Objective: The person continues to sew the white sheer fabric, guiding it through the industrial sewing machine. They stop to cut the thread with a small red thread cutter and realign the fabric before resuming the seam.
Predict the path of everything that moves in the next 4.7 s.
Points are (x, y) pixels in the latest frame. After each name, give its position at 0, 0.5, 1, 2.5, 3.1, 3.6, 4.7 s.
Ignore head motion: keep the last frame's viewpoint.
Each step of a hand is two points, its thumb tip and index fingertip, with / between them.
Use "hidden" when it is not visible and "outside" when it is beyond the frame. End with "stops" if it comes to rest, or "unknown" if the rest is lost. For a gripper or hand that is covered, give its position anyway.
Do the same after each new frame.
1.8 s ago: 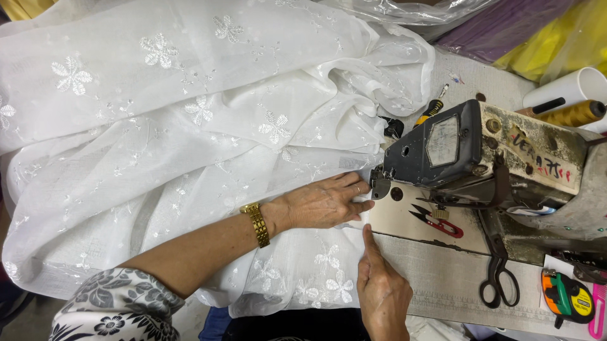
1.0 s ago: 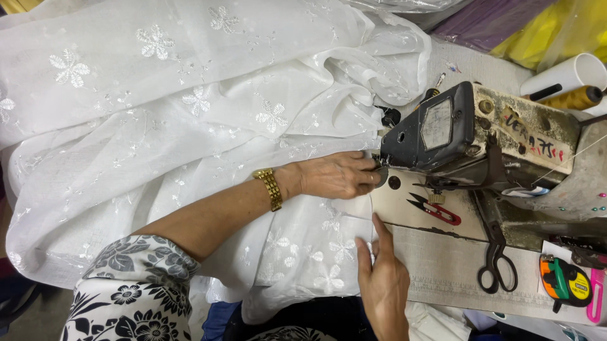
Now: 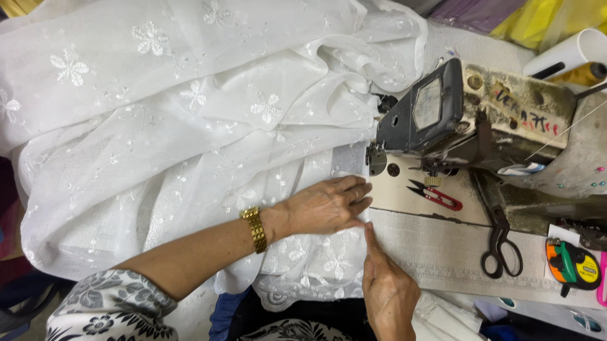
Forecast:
left hand: (365, 230)/(367, 202) (353, 225)/(363, 195) (354, 192)/(369, 176) (354, 184)/(366, 180) (357, 213)/(367, 189) (357, 193)/(364, 173) (359, 188)/(368, 177)
right hand: (372, 252)/(371, 229) (367, 248)/(363, 224) (364, 219)/(364, 197) (361, 220)/(369, 202) (362, 225)/(365, 207) (364, 209)/(364, 189) (451, 205)/(463, 172)

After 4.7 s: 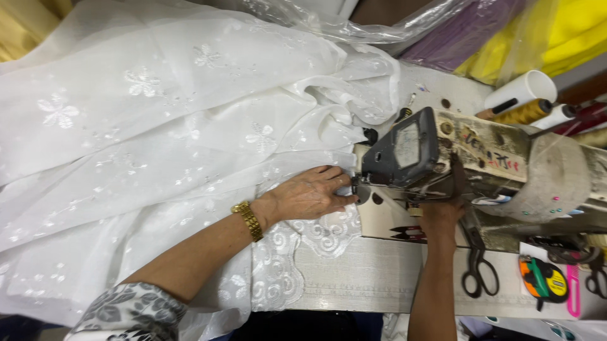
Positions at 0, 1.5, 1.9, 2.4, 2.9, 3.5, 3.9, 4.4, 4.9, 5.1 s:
white sheer embroidered fabric: (185, 167) (211, 157) stops
right hand: (431, 221)/(439, 190) (436, 223)/(431, 208) (439, 201)/(431, 211) (447, 202)/(438, 219) (432, 200)/(427, 214) (452, 194)/(444, 212) (459, 207)/(434, 202) (465, 197)/(454, 214) (463, 205)/(460, 197) (461, 207)/(444, 205)

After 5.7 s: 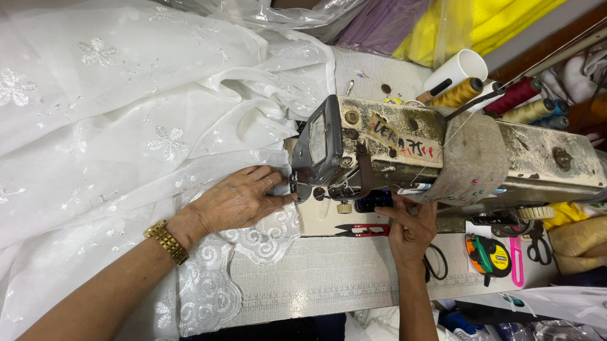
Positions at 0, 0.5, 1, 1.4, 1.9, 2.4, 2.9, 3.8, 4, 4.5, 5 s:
white sheer embroidered fabric: (118, 168) (117, 168) (114, 170) (113, 170) (112, 169) (112, 168) (114, 167) (114, 170) (115, 171) (111, 174) (107, 178)
left hand: (283, 207)/(292, 199) (284, 207)/(293, 199) (281, 206)/(291, 199) (281, 207)/(290, 198) (280, 206)/(290, 197) (280, 207)/(291, 198) (281, 205)/(292, 197) (281, 207)/(290, 199) (280, 210)/(296, 194) (269, 205)/(277, 208) (286, 212)/(288, 214)
right hand: (406, 200)/(395, 195) (397, 203)/(377, 201) (399, 180)/(402, 176) (396, 182)/(402, 187) (406, 191)/(401, 193) (406, 196)/(389, 202) (403, 198)/(391, 200) (398, 200)/(381, 199) (337, 233)/(336, 219) (287, 232)/(292, 221) (297, 241)/(299, 234)

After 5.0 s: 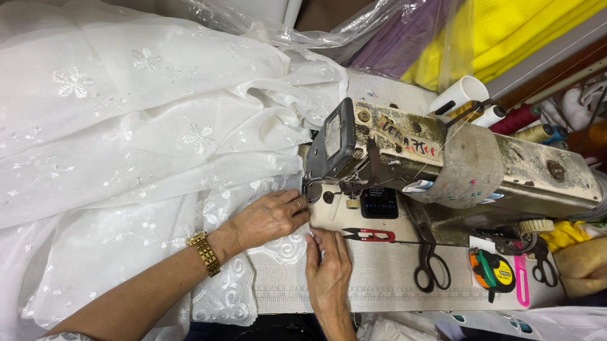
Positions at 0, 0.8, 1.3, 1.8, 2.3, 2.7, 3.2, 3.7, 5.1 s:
white sheer embroidered fabric: (148, 164) (152, 159) (152, 156) (154, 155) (154, 157) (133, 166) stops
left hand: (300, 210)/(302, 212) (296, 214)/(308, 212) (286, 226)/(302, 223) (298, 240)/(310, 230) (297, 242)/(310, 229) (292, 240)/(307, 232) (296, 240)/(309, 229) (296, 236)/(308, 223) (297, 191)/(304, 162)
right hand: (309, 237)/(312, 231) (309, 236)/(307, 232) (309, 254)/(309, 235) (312, 255)/(315, 242) (310, 255)/(308, 238) (303, 257)/(305, 239) (304, 254)/(309, 238) (304, 250)/(308, 231) (332, 225)/(332, 208)

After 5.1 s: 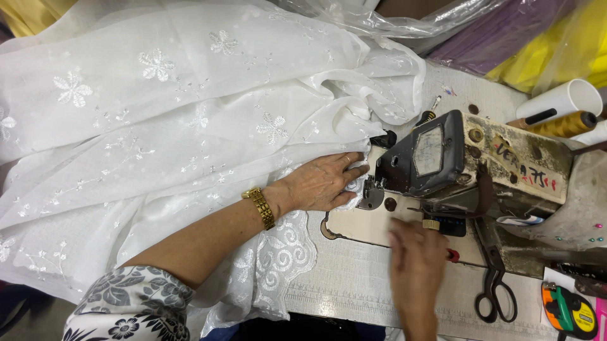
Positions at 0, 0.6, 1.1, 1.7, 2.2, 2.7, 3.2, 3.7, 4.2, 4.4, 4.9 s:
white sheer embroidered fabric: (195, 155) (190, 163) (191, 165) (215, 167) (218, 166) (225, 165) (222, 155) (221, 152) (220, 149) (217, 148) (211, 157)
small red thread snips: (450, 254) (415, 254) (366, 235) (369, 248) (378, 260) (378, 261) (424, 260) stops
left hand: (356, 197)/(367, 166) (350, 199)/(347, 166) (324, 231)/(325, 192) (312, 244)/(315, 204) (314, 240)/(320, 196) (360, 267)/(352, 265) (326, 176)/(324, 170) (326, 170)/(321, 171) (313, 155)/(312, 155) (309, 150)/(307, 151) (353, 228)/(349, 217)
right hand: (390, 238)/(393, 220) (424, 256)/(421, 246) (360, 237)/(370, 229) (360, 245)/(367, 238) (375, 267)/(379, 247) (374, 268)/(379, 248) (320, 243)/(338, 213) (339, 210)/(337, 214) (346, 223)/(340, 228) (348, 233)/(343, 238) (358, 243)/(353, 244)

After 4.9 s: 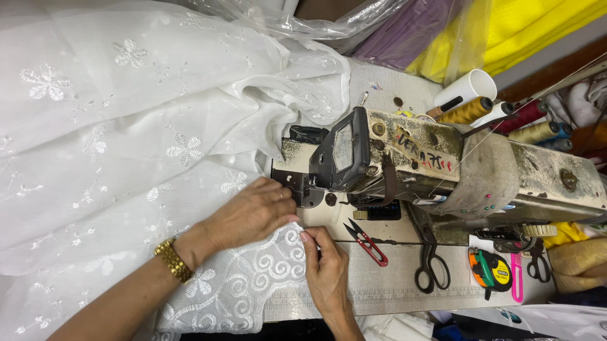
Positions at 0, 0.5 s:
white sheer embroidered fabric: (138, 170) (100, 190)
left hand: (297, 224)/(295, 213) (268, 189)/(267, 186)
right hand: (304, 237)/(301, 239) (313, 247)/(312, 247)

